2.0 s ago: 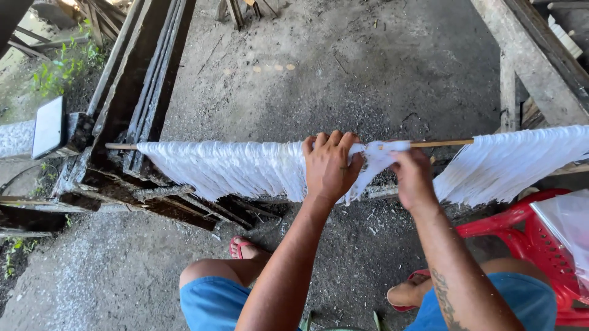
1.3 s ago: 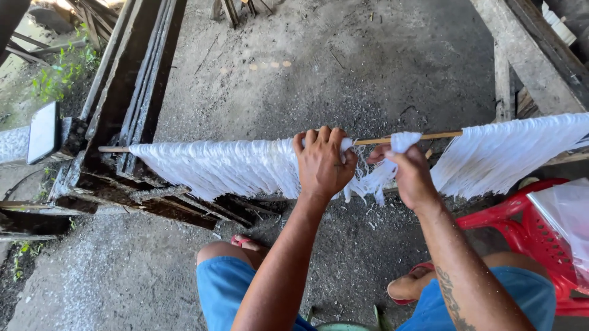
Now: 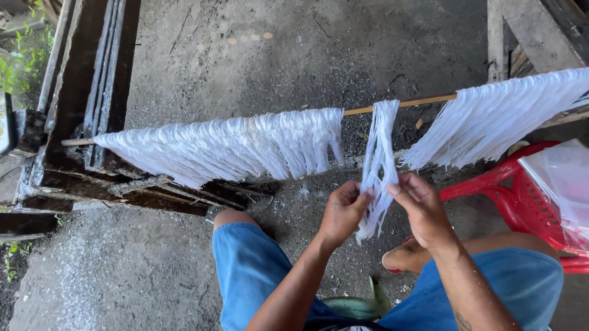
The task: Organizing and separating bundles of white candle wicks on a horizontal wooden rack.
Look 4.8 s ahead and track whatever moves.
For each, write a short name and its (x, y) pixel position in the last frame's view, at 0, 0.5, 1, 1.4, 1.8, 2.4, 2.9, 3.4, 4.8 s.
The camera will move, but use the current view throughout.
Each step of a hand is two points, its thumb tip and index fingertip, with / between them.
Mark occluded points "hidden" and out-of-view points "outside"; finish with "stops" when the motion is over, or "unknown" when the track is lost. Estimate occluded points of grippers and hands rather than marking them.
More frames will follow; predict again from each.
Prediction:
small bundle of white candle wicks: (379, 167) (381, 165) (378, 170) (377, 167) (372, 146) (378, 163) (374, 160) stops
left hand: (372, 192)/(373, 194) (384, 188)/(386, 188) (370, 191)/(377, 197) (371, 193)/(381, 202) (346, 183)/(354, 183) (387, 192)/(384, 196) (363, 183)/(366, 187) (358, 184)/(364, 192) (372, 197)/(369, 198)
right hand: (391, 186)/(388, 184) (397, 198)/(408, 201) (413, 189)/(390, 200) (397, 180)/(374, 197) (446, 174)/(436, 190) (406, 211)/(400, 201) (418, 188)/(416, 191) (391, 190)/(385, 188) (403, 179)/(388, 181)

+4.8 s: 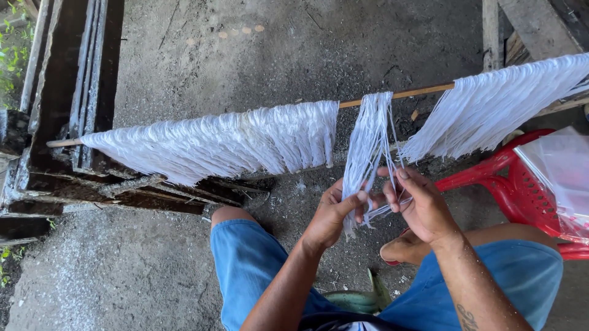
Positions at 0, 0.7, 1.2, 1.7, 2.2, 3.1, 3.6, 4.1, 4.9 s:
left hand: (369, 192)/(366, 193) (359, 199)/(359, 200) (366, 196)/(364, 201) (374, 193)/(369, 193) (368, 186)/(366, 187) (351, 186)/(359, 184) (365, 205)/(371, 207) (352, 198)/(359, 207) (342, 192)/(347, 194)
right hand: (399, 173)/(384, 175) (383, 179)/(377, 182) (370, 189)/(370, 184) (373, 191)/(372, 187) (362, 195)/(361, 191) (387, 191)/(377, 193) (393, 180)/(379, 174) (365, 194)/(364, 188) (385, 188)/(377, 192)

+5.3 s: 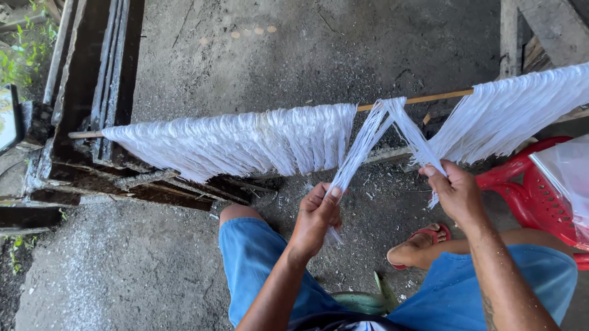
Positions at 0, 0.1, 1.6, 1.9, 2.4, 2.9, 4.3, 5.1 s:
small bundle of white candle wicks: (385, 143) (382, 146) (383, 156) (383, 154) (380, 155) (386, 158) (401, 158) (396, 163)
left hand: (338, 189)/(346, 194) (345, 193)/(351, 200) (380, 191)/(377, 195) (360, 188)/(365, 192) (366, 206)/(371, 212) (357, 196)/(363, 199) (336, 201)/(338, 201) (345, 207)/(344, 205)
right hand: (426, 171)/(423, 172) (411, 182)/(408, 184) (381, 199)/(379, 195) (399, 192)/(396, 186) (397, 177)/(387, 177) (391, 191)/(385, 183) (405, 193)/(405, 184) (388, 204)/(387, 205)

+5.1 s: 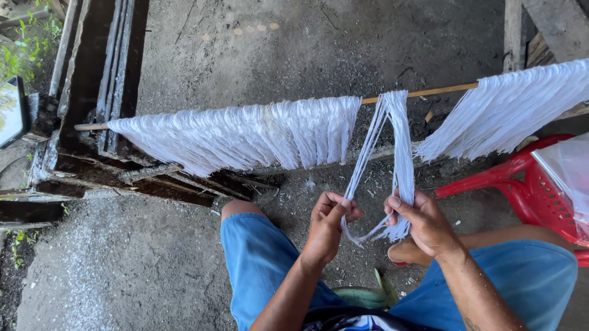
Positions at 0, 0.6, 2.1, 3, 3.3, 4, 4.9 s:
small bundle of white candle wicks: (399, 158) (394, 160) (395, 160) (393, 158) (395, 156) (392, 152) (408, 149)
left hand: (348, 201)/(346, 200) (386, 190)/(385, 196) (364, 200)/(374, 205) (372, 181)/(376, 183) (359, 187)/(364, 185) (374, 184)/(372, 186) (357, 183)/(360, 181)
right hand: (390, 198)/(390, 200) (381, 200)/(383, 199) (395, 192)/(394, 195) (374, 194)/(378, 196) (382, 185)/(385, 185) (377, 178)/(375, 175) (407, 161)/(409, 166)

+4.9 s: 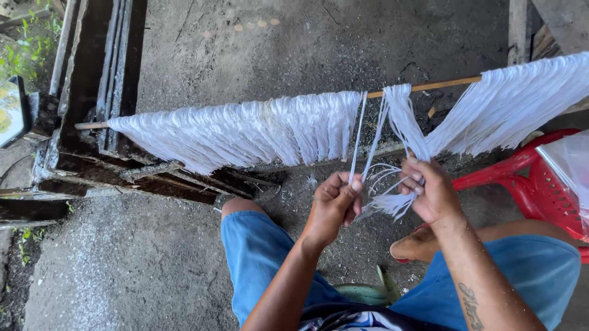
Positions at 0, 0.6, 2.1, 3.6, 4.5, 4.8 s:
small bundle of white candle wicks: (410, 145) (396, 148) (396, 145) (401, 148) (458, 113) hidden
small bundle of white candle wicks: hidden hidden hidden hidden (348, 126) (368, 112)
left hand: (357, 180)/(361, 178) (367, 175)/(370, 177) (350, 199)/(357, 195) (363, 212)/(368, 219) (345, 113)/(346, 87) (338, 110)/(343, 88)
right hand: (409, 157)/(411, 162) (375, 178)/(375, 178) (381, 171)/(374, 172) (391, 176)/(380, 178) (391, 141)/(387, 123) (376, 105)/(378, 95)

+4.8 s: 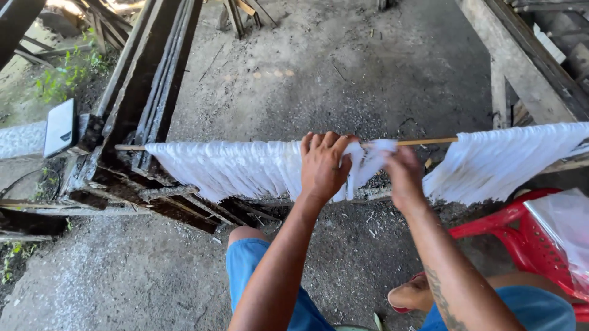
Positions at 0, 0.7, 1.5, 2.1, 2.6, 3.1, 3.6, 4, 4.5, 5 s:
small bundle of white candle wicks: (374, 160) (391, 177) (401, 206) (393, 191) (393, 194) (391, 196) (393, 195) (394, 197) (393, 197) (396, 201)
left hand: (348, 156)/(354, 138) (356, 158)/(353, 143) (364, 196)/(366, 192) (383, 212)/(383, 214) (377, 211)/(379, 207) (382, 232)/(378, 229) (385, 241)/(379, 240) (375, 240)/(371, 239) (377, 233)/(378, 233) (377, 248)/(378, 254)
right hand: (380, 155)/(383, 146) (391, 177)/(380, 180) (397, 248)/(388, 261) (392, 206)/(391, 205) (398, 211)/(396, 214) (394, 225)/(396, 223) (391, 227)/(388, 232) (397, 235)/(393, 235) (401, 231)/(397, 236) (403, 235)/(396, 233)

